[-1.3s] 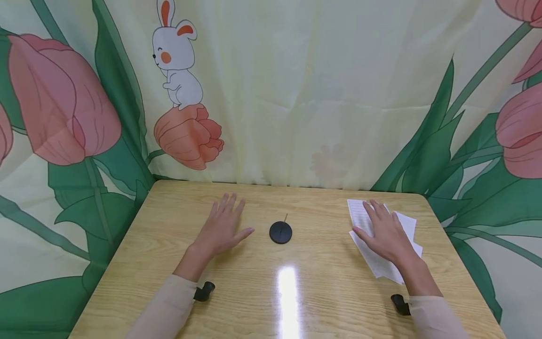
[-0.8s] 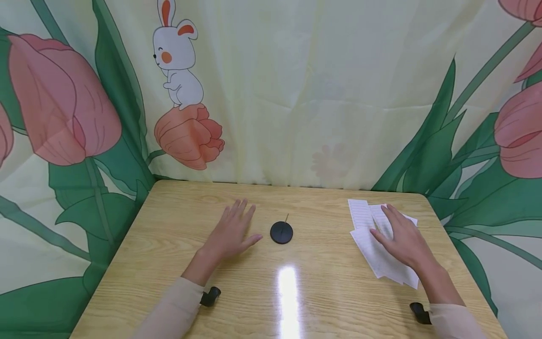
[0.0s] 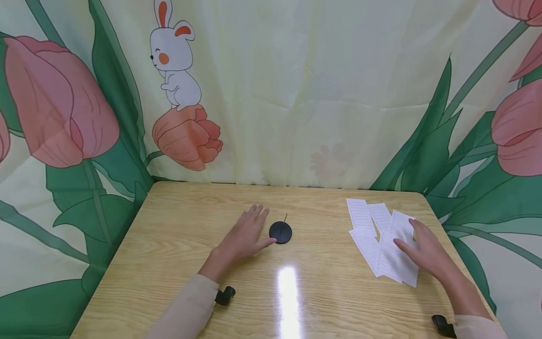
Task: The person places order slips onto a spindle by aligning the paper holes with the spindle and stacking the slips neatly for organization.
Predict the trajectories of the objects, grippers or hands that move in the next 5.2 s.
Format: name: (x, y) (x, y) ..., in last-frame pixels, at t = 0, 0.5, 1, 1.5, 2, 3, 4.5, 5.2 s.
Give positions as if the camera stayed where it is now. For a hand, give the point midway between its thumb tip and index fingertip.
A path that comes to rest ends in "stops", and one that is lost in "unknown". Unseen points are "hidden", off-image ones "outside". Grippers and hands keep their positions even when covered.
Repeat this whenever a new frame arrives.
white lined order slip: (406, 263) (406, 263) (409, 260) (409, 259) (409, 258) (409, 257) (406, 239) (389, 227)
left hand: (274, 225) (278, 226) (281, 229) (282, 231) (283, 233) (283, 233) (283, 232) (282, 220)
right hand: (407, 230) (422, 245) (419, 260) (417, 257) (418, 260) (422, 262) (422, 242) (401, 229)

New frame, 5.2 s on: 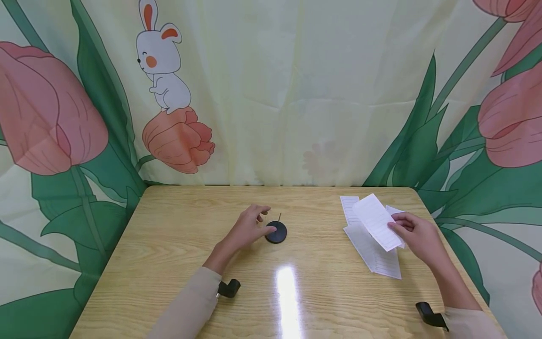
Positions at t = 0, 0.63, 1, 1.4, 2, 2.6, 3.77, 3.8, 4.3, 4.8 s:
white lined order slip: (378, 222) (349, 215) (332, 211) (319, 210) (308, 213) (307, 216) (305, 219) (305, 219) (305, 221) (302, 226)
left hand: (276, 220) (282, 206) (286, 200) (293, 200) (287, 204) (285, 208) (284, 211) (284, 211) (284, 211) (282, 216)
right hand: (393, 224) (364, 214) (347, 209) (333, 208) (321, 211) (319, 213) (317, 216) (317, 216) (317, 218) (314, 224)

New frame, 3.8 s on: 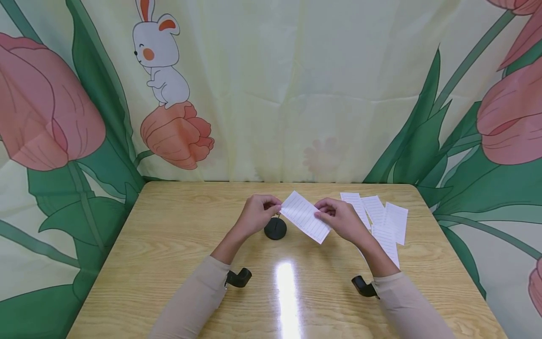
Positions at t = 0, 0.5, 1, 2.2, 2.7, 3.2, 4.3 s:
white lined order slip: (305, 217) (305, 218) (302, 223) (297, 235) stops
left hand: (284, 208) (284, 208) (282, 213) (278, 221) (278, 224) (277, 222) (276, 228)
right hand: (318, 214) (317, 215) (315, 221) (311, 236) (313, 240) (321, 238) (392, 242)

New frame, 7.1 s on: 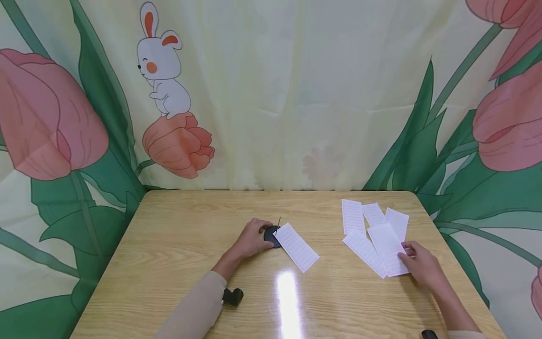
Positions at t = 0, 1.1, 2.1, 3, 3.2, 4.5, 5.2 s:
white lined order slip: (389, 249) (377, 231) (338, 211) (314, 207) (313, 209) (306, 220) (304, 221)
left hand: (276, 236) (273, 222) (283, 197) (293, 197) (292, 197) (284, 212) (283, 214)
right hand: (406, 250) (392, 235) (353, 212) (328, 208) (327, 209) (319, 219) (318, 221)

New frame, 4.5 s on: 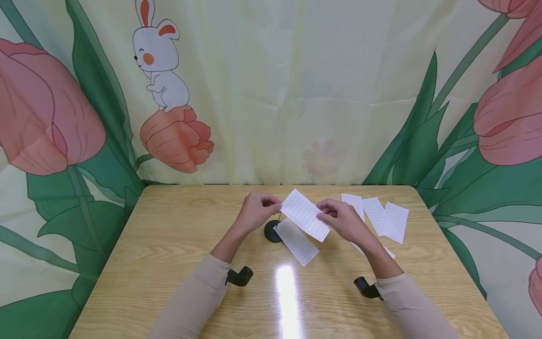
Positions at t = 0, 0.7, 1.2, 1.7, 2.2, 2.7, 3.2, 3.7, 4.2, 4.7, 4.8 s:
white lined order slip: (307, 215) (305, 216) (304, 218) (304, 222) (301, 229) (297, 235) (298, 239) stops
left hand: (284, 207) (284, 209) (283, 210) (283, 212) (282, 216) (279, 221) (278, 226) (278, 228) (278, 225) (279, 230) (279, 231)
right hand: (320, 214) (319, 216) (318, 216) (317, 220) (313, 232) (314, 239) (318, 243) (319, 245) (330, 245) (360, 242) (366, 242)

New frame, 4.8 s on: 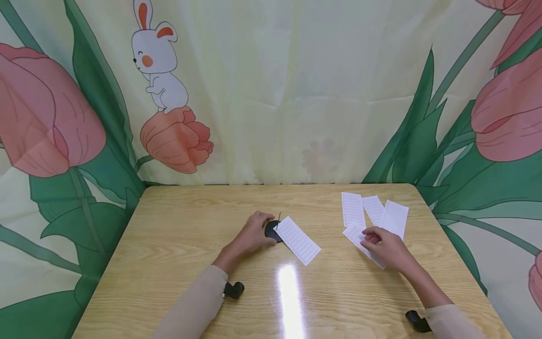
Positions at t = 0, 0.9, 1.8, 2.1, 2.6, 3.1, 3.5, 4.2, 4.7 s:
white lined order slip: (362, 244) (367, 245) (371, 244) (372, 246) (374, 240) (374, 228) (371, 218) (353, 201) (335, 197)
left hand: (278, 230) (278, 233) (278, 233) (278, 233) (278, 231) (281, 222) (286, 213) (299, 193) (310, 188)
right hand: (366, 240) (387, 249) (387, 251) (388, 249) (392, 242) (392, 232) (389, 223) (374, 206) (359, 201)

